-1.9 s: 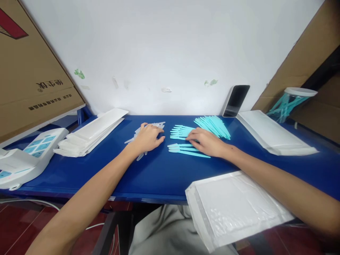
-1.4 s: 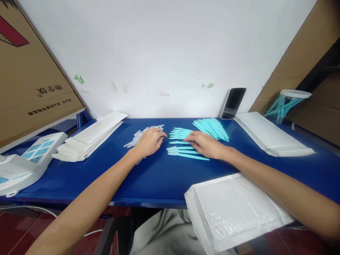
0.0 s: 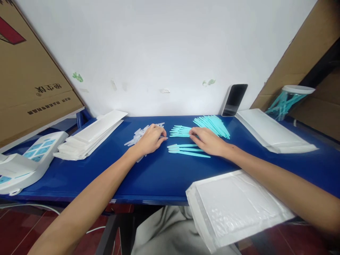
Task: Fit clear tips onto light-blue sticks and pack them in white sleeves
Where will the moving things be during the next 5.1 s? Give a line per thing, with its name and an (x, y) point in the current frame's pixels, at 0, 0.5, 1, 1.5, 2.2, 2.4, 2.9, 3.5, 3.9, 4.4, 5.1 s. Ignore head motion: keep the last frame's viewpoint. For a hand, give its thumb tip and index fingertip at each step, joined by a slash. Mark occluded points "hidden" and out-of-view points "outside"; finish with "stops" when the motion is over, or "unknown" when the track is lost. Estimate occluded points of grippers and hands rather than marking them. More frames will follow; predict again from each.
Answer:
light-blue stick: (186, 136) (187, 134) (187, 133) (186, 132) (186, 133) (185, 133) (187, 137) (188, 140) (186, 136) (186, 137) (185, 143)
clear plastic tip: (164, 137) (168, 129) (171, 129) (172, 129) (173, 131) (173, 131) (175, 133) (177, 139) (175, 135) (175, 136) (172, 144)
left hand: (166, 137)/(165, 138) (167, 129)/(170, 129) (172, 129)/(166, 129) (172, 129)/(166, 128) (174, 131)/(168, 131) (174, 132)/(169, 131) (176, 133)/(171, 132) (177, 141)/(173, 141) (173, 137)/(173, 138) (174, 138)/(172, 140) (175, 138)/(169, 141)
right hand: (190, 135)/(192, 139) (189, 137)/(188, 137) (189, 135)/(195, 143) (190, 135)/(192, 142) (189, 136)/(190, 143) (189, 138)/(189, 143) (188, 140)/(189, 145) (188, 142)/(184, 142) (188, 138)/(183, 139) (189, 139)/(181, 134) (188, 138)/(179, 133)

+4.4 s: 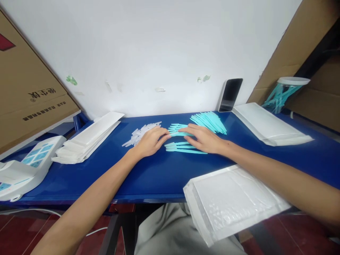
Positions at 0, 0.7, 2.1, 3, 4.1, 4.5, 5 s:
clear plastic tip: (172, 135) (169, 142) stops
clear plastic tip: hidden hidden hidden (162, 137) (164, 128) stops
left hand: (170, 136)/(170, 138) (171, 136)/(166, 140) (160, 136)/(161, 132) (162, 137)/(163, 138) (162, 128)/(165, 129) (164, 129)/(166, 127) (165, 128)/(164, 129)
right hand: (186, 137)/(177, 133) (184, 136)/(176, 132) (186, 137)/(183, 140) (190, 135)/(183, 135) (189, 137)/(180, 134) (189, 132)/(180, 133) (189, 131)/(185, 131)

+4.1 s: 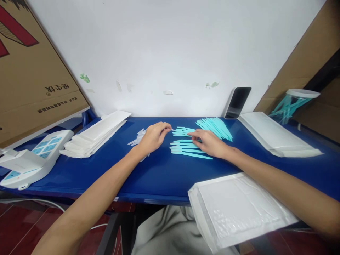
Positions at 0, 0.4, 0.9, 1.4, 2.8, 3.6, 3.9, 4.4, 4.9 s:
clear plastic tip: (171, 130) (173, 130) (173, 131) (174, 132) (177, 132) (179, 133) (178, 133) (178, 135) (178, 137)
left hand: (169, 129)/(172, 131) (171, 131)/(172, 130) (172, 130)/(171, 131) (173, 132)/(173, 132) (177, 135)/(177, 131) (179, 136)/(179, 132) (179, 137)/(179, 134) (182, 139)/(182, 136) (165, 132)/(166, 135)

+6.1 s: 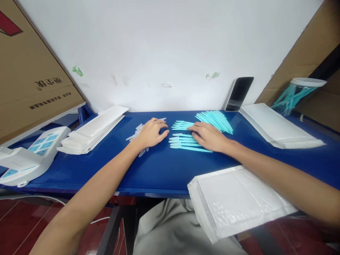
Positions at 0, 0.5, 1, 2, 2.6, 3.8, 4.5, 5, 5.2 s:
clear plastic tip: hidden hidden (166, 130) (167, 126) (164, 117) (171, 125) (175, 128) (177, 132) (177, 131)
left hand: (169, 131)/(168, 129) (168, 133)/(168, 130) (166, 131)/(169, 131) (167, 128)/(168, 126) (164, 118)/(167, 116) (172, 124)/(169, 124) (177, 133)/(175, 128) (176, 134)/(177, 132) (175, 130)/(174, 130)

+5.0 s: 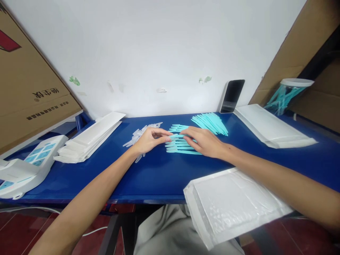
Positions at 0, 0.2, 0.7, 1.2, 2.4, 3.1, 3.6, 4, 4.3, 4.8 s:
clear plastic tip: hidden hidden hidden hidden hidden hidden (164, 135) (164, 133) (163, 130) (165, 126)
left hand: (172, 139)/(173, 136) (170, 135)/(170, 135) (171, 134)/(167, 142) (167, 133)/(164, 140) (158, 134)/(162, 132) (164, 137)/(167, 136) (163, 136)/(168, 134) (163, 134)/(168, 132) (161, 132)/(168, 128) (162, 126)/(164, 126)
right hand: (185, 138)/(179, 137) (185, 138)/(179, 134) (185, 136)/(179, 132) (185, 138)/(180, 137) (188, 137)/(183, 138) (185, 138)/(182, 134) (191, 135)/(185, 136) (194, 135)/(186, 135) (195, 134)/(186, 133) (190, 132)/(189, 134)

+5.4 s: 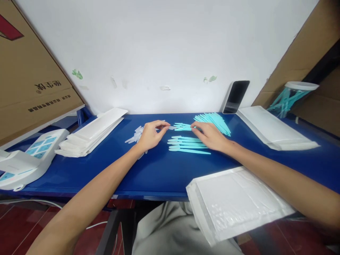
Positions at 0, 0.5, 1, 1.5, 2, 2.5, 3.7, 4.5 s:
light-blue stick: (187, 128) (186, 128) (187, 129) (188, 132) (187, 136) stops
clear plastic tip: (172, 127) (173, 128) (174, 128) (177, 132) (177, 136) stops
left hand: (169, 127)/(170, 127) (170, 127)/(172, 128) (173, 128)/(175, 127) (175, 132)/(174, 133) (174, 135)/(174, 134) (171, 132)/(172, 127) (162, 133)/(164, 128) (169, 134)/(168, 136)
right hand: (193, 129)/(190, 131) (193, 129)/(189, 131) (191, 131)/(189, 132) (190, 135)/(188, 136) (188, 138)/(189, 140) (188, 136)/(189, 138) (187, 137)/(183, 134) (195, 133)/(187, 133)

